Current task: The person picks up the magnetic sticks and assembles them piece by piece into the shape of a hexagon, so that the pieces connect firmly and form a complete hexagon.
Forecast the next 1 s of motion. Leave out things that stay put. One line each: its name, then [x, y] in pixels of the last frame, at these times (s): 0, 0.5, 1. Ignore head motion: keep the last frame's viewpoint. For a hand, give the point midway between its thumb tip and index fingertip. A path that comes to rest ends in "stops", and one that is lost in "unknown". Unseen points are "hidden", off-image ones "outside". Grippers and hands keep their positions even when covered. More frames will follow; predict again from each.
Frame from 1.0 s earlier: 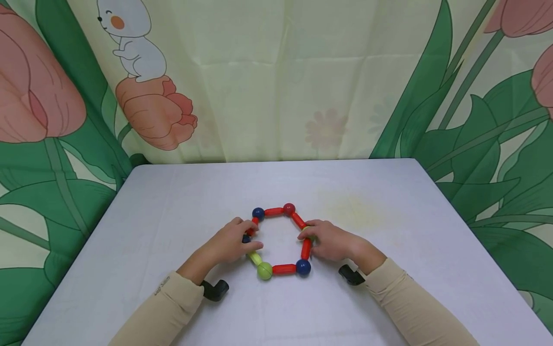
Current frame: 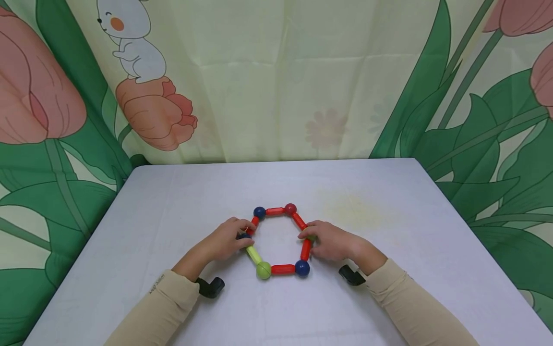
right hand: [309, 247] [310, 241] [307, 236]

